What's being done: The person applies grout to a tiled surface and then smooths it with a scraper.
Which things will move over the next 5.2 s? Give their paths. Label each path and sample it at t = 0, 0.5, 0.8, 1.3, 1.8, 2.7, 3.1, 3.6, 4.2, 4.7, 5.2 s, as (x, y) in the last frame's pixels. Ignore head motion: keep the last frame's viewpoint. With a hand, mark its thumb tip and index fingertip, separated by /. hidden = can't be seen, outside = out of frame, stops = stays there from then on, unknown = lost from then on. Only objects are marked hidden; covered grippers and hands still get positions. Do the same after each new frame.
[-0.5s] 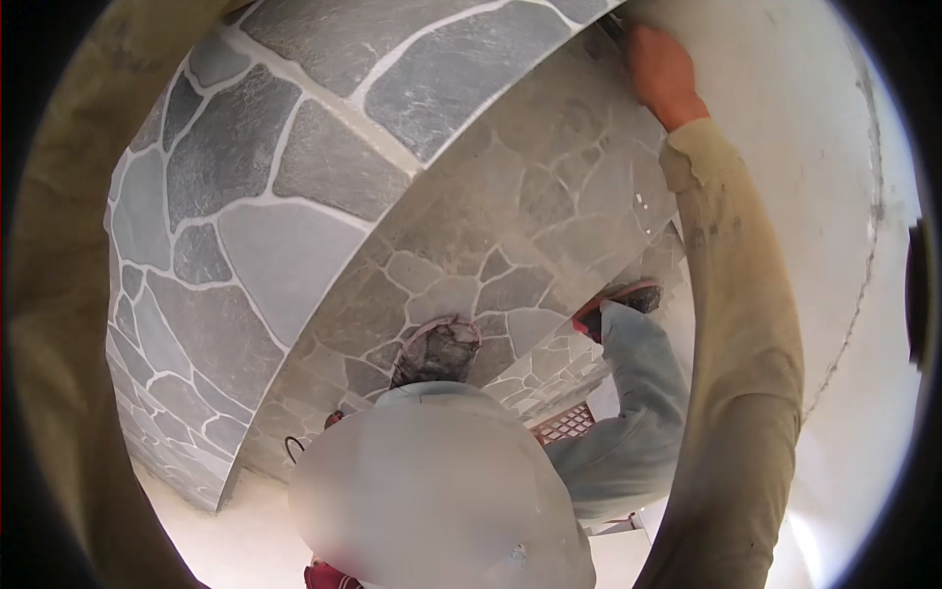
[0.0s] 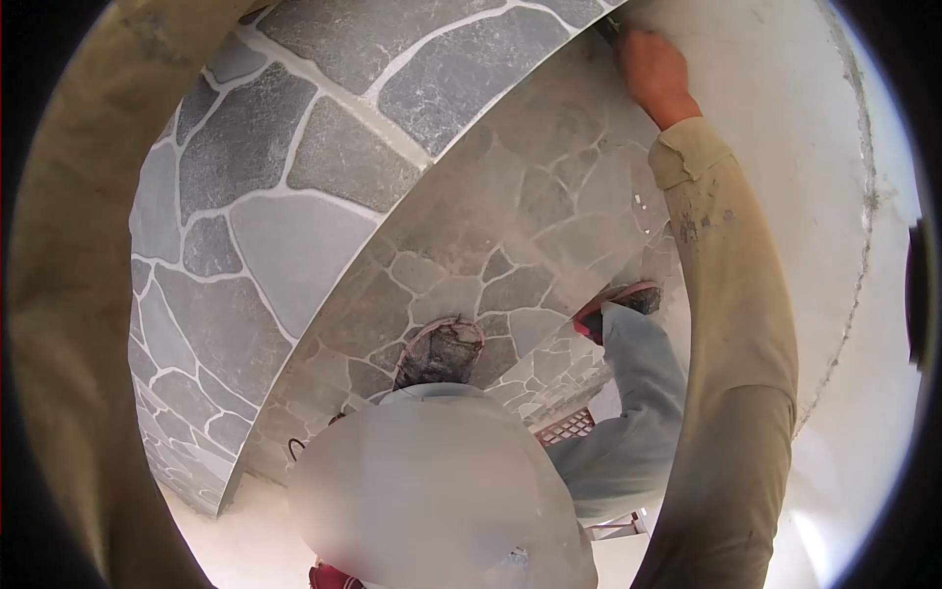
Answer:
black scraper with white grip: hidden hidden (620, 102) (650, 61) (639, 15) (679, 220) (666, 204) (741, 191) (673, 45) (698, 72) (670, 49)

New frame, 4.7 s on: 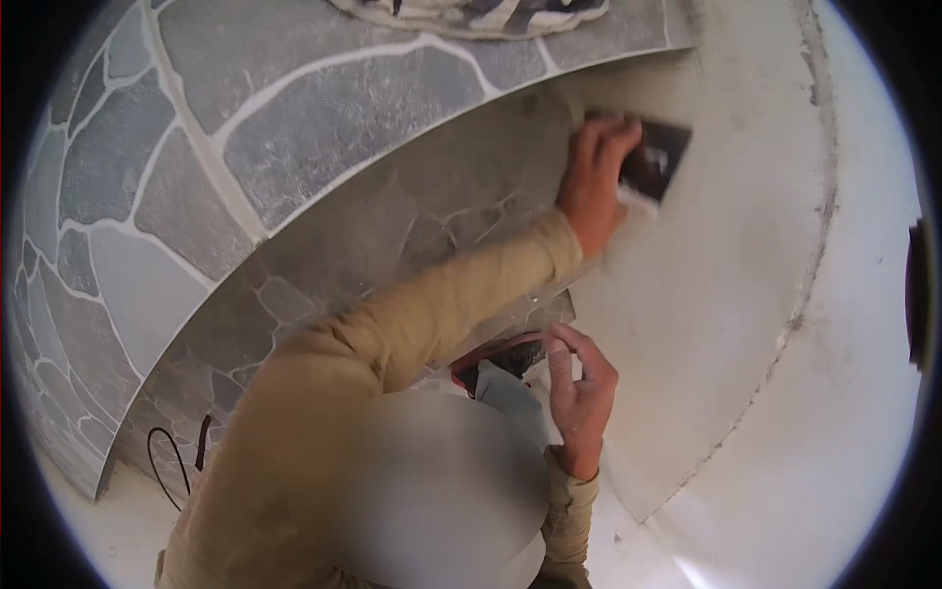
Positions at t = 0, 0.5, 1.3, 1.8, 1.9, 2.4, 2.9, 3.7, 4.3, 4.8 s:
black scraper with white grip: (645, 158) (623, 127) (620, 122) (572, 101) (550, 107) (571, 123) (608, 152) (490, 168) (563, 102) (513, 113)
left hand: (615, 192)/(633, 131) (595, 167)/(615, 111) (353, 443)/(393, 414) outside/(176, 532) outside/(190, 542) outside/(177, 537) outside/(172, 531) outside/(202, 545) stops
right hand: (563, 338)/(562, 325) (569, 333)/(569, 317) (627, 150)/(631, 148) (577, 123)/(575, 115) (560, 132)/(557, 121) (585, 151)/(589, 121) (612, 187)/(618, 160) (517, 198)/(517, 188) (568, 138)/(571, 128) (519, 145)/(521, 141)

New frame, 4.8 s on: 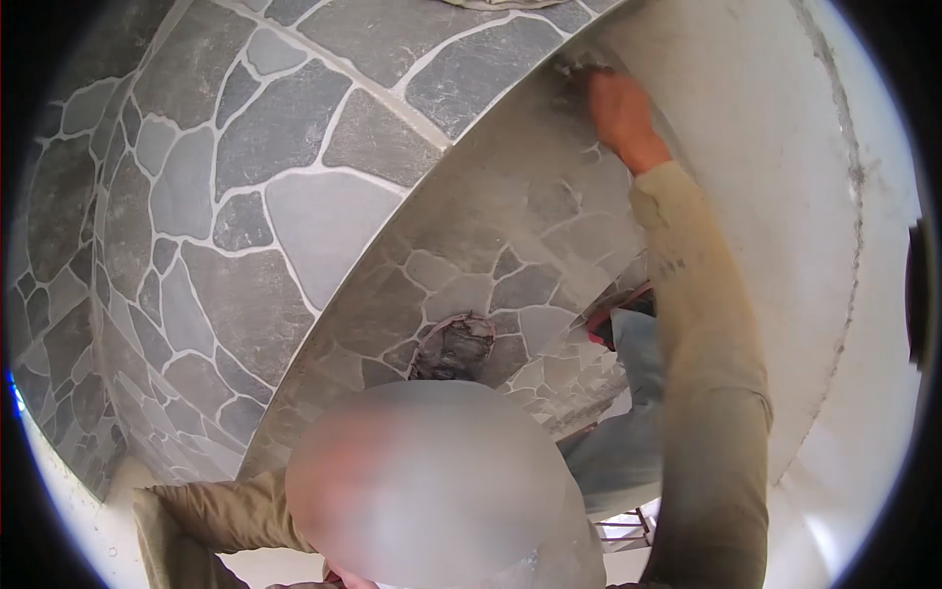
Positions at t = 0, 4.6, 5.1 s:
right hand: (589, 95)/(589, 92) (588, 72)/(585, 82) (590, 64)/(585, 76)

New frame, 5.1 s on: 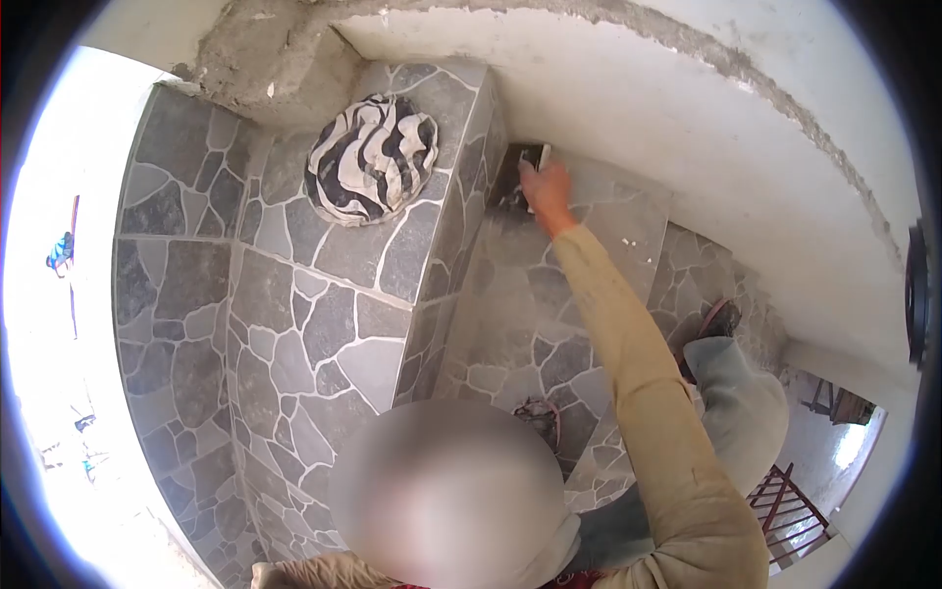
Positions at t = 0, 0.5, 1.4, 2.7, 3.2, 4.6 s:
right hand: (521, 163)/(528, 172) (508, 157)/(517, 166) (507, 160)/(515, 168) (505, 150)/(513, 157) (501, 157)/(508, 164) (523, 172)/(535, 173)

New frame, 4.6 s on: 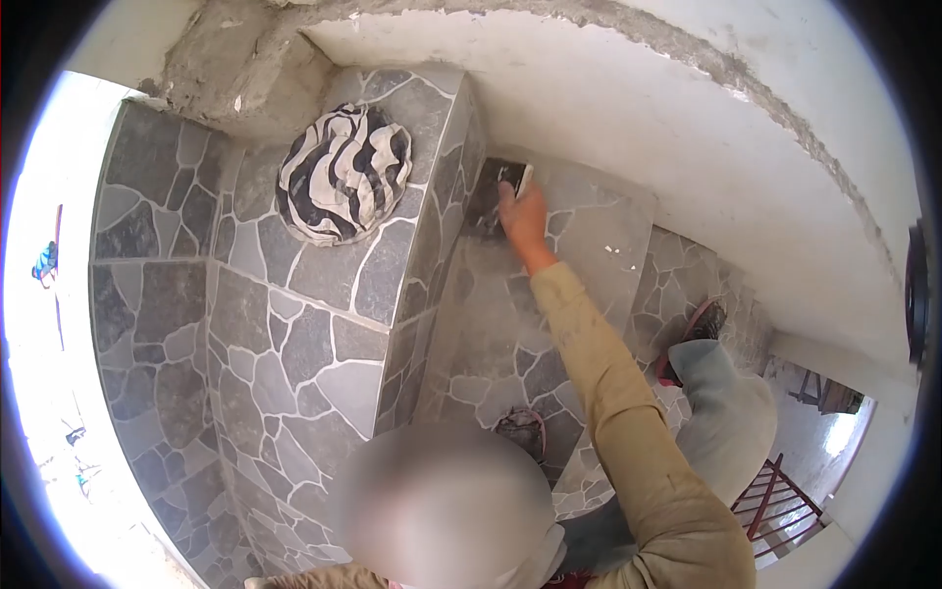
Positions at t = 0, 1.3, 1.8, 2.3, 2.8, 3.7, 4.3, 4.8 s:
black scraper with white grip: (496, 197) (498, 186) (503, 202) (473, 167) (487, 152) (484, 180) (492, 175) (493, 180)
right hand: (503, 179)/(515, 179) (507, 169)/(512, 179) (499, 202)/(506, 184) (463, 194)/(478, 174) (471, 182)/(482, 169) (483, 173)/(493, 176) (497, 173)/(505, 172) (498, 177)/(503, 175)

